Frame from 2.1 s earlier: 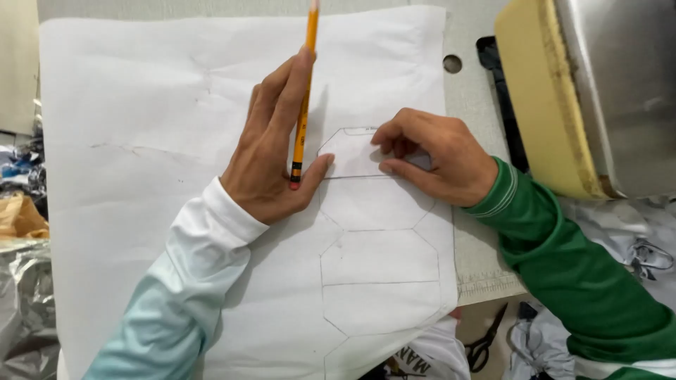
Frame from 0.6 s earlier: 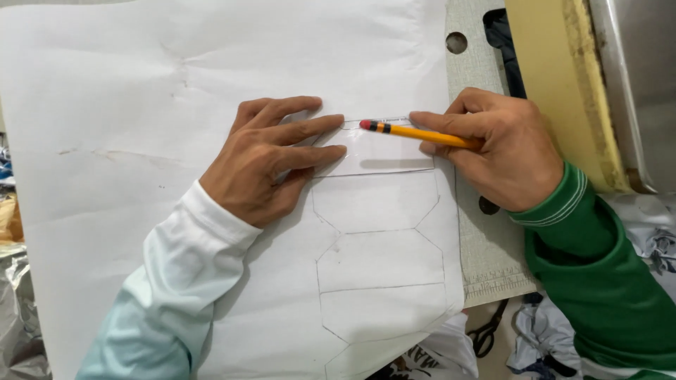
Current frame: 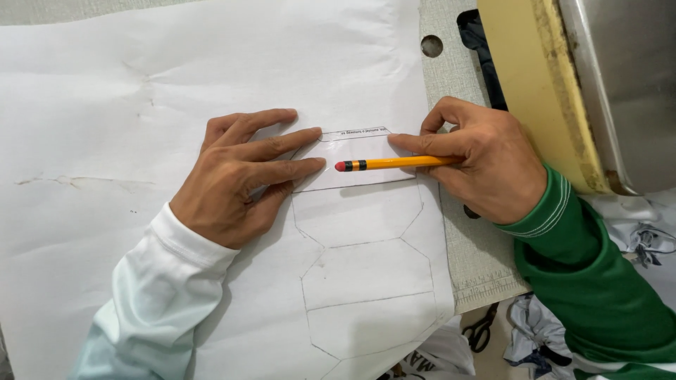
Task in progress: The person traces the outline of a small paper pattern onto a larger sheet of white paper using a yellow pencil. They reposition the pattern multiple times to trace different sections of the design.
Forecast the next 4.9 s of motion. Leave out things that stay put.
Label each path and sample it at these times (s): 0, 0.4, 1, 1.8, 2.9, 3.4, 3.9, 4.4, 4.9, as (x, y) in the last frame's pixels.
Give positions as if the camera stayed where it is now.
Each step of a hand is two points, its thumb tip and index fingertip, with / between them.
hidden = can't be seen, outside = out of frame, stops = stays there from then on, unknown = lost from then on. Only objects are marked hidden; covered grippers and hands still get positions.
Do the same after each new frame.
yellow pencil: (416, 161) (420, 159) (419, 155) (414, 160) (411, 152) (410, 152) (415, 152) (574, 88) (513, 139)
left hand: (299, 175)/(324, 169) (306, 172)/(328, 160) (297, 168)/(321, 164) (300, 174)/(324, 166) (329, 165)/(348, 167) (333, 180)/(395, 168) (417, 258)/(404, 175) (420, 258)/(402, 177) (423, 257)/(405, 176)
right hand: (425, 157)/(395, 138) (415, 159)/(396, 136) (415, 160)/(396, 133) (423, 153)/(397, 138) (408, 156)/(389, 135) (407, 155)/(392, 134) (413, 153)/(395, 132) (503, 129)/(458, 114) (415, 119)/(433, 124)

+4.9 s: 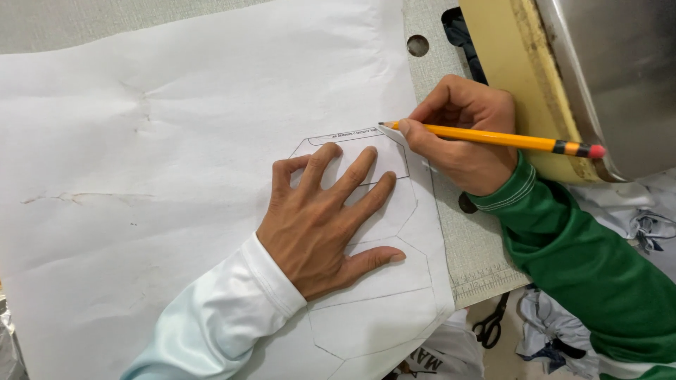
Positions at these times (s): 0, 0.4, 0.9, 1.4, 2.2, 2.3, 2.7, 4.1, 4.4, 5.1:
yellow pencil: (491, 137) (485, 137) (508, 168) (519, 173) (497, 207) (496, 213) (546, 229) (432, 82) (474, 83) (412, 136)
right hand: (395, 122)/(413, 126) (390, 125)/(407, 128) (409, 141)/(426, 149) (417, 145)/(436, 155) (425, 163)/(435, 164) (423, 167)/(431, 171) (458, 186)/(468, 185) (349, 112)/(364, 117) (380, 114)/(399, 119) (357, 123)/(345, 128)

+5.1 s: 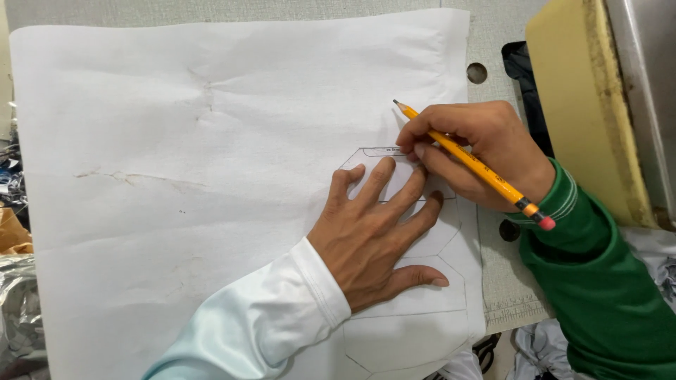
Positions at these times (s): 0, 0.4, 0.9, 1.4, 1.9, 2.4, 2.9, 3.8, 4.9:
yellow pencil: (473, 164) (464, 168) (510, 134) (419, 88) (410, 85) (441, 60) (441, 55) (350, 91) (348, 75)
left hand: (451, 282)/(432, 199) (455, 294)/(419, 197) (460, 305)/(418, 197) (459, 305)/(423, 192) (457, 302)/(423, 191) (458, 302)/(415, 192) (456, 301)/(413, 192) (453, 299)/(422, 193) (457, 300)/(421, 193)
right hand: (419, 143)/(406, 147) (438, 153)/(403, 149) (424, 123)/(394, 88) (342, 125)/(373, 128) (341, 128)/(370, 130) (365, 103)/(393, 107) (363, 98)/(395, 103) (307, 152)/(339, 150) (308, 120)/(339, 124)

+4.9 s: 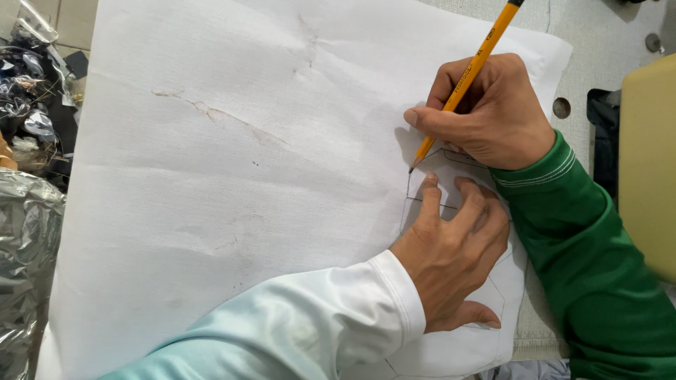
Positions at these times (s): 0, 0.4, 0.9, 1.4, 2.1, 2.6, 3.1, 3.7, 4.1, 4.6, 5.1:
yellow pencil: (468, 78) (470, 74) (475, 73) (582, 126) (496, 176) (510, 155) (519, 155) (520, 157) (518, 156) (515, 160) (514, 160)
small paper pattern: (462, 184) (462, 184) (462, 184) (462, 184) (460, 182) (457, 166) (456, 160) stops
left hand: (503, 321)/(495, 211) (503, 322)/(493, 209) (503, 323)/(495, 210) (509, 331)/(504, 221) (440, 152)/(455, 148) (442, 187)/(436, 168) (440, 172)/(438, 136) (443, 162)/(448, 138) (444, 161)/(458, 141) stops
right hand: (405, 110)/(439, 123) (407, 104)/(438, 116) (410, 103)/(444, 117) (541, 125)/(587, 162) (490, 186)/(464, 157) (463, 176)/(509, 148) (504, 163)/(511, 147) (499, 175)/(505, 142) stops

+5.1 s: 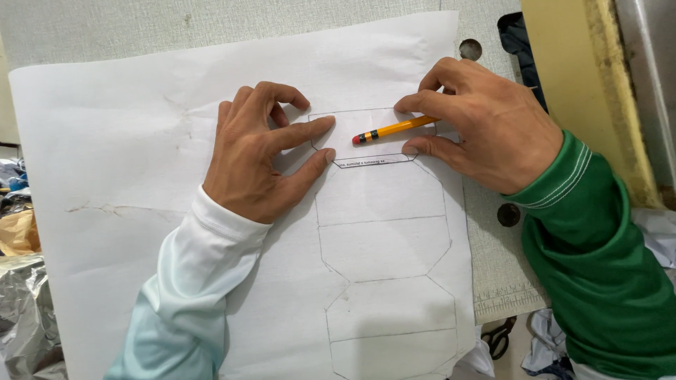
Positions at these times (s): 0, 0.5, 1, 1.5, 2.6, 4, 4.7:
left hand: (333, 152)/(334, 129) (336, 151)/(332, 130) (331, 147)/(330, 130) (332, 146)/(331, 129) (336, 150)/(351, 154) (321, 155)/(367, 157) (419, 232)/(398, 156)

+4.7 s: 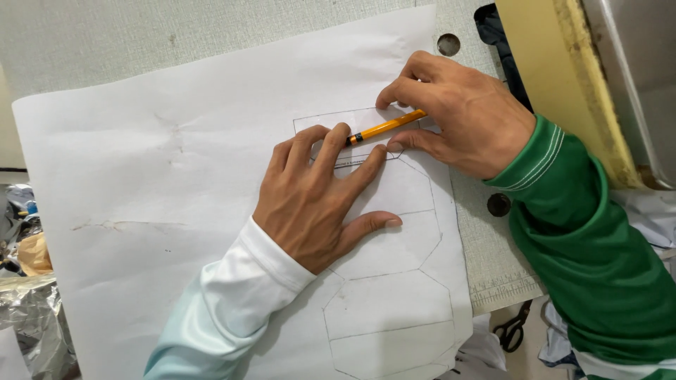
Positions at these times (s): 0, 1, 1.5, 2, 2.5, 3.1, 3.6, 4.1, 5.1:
yellow pencil: (401, 120) (378, 58) (369, 62) (427, 48) (482, 53) (496, 57) (533, 53) (483, 166) (434, 126)
left hand: (401, 222)/(377, 150) (404, 239)/(369, 151) (404, 241)/(370, 151) (407, 242)/(371, 151) (410, 238)/(371, 148) (411, 239)/(375, 149) (413, 238)/(377, 150) (412, 236)/(375, 148) (407, 230)/(376, 149)
right hand: (389, 143)/(386, 108) (352, 57)/(349, 66) (341, 63)/(345, 72) (381, 53)/(387, 63) (434, 57)/(445, 62) (447, 63)/(461, 70) (473, 48)/(479, 54) (462, 151)/(465, 134) (412, 135)/(396, 104)

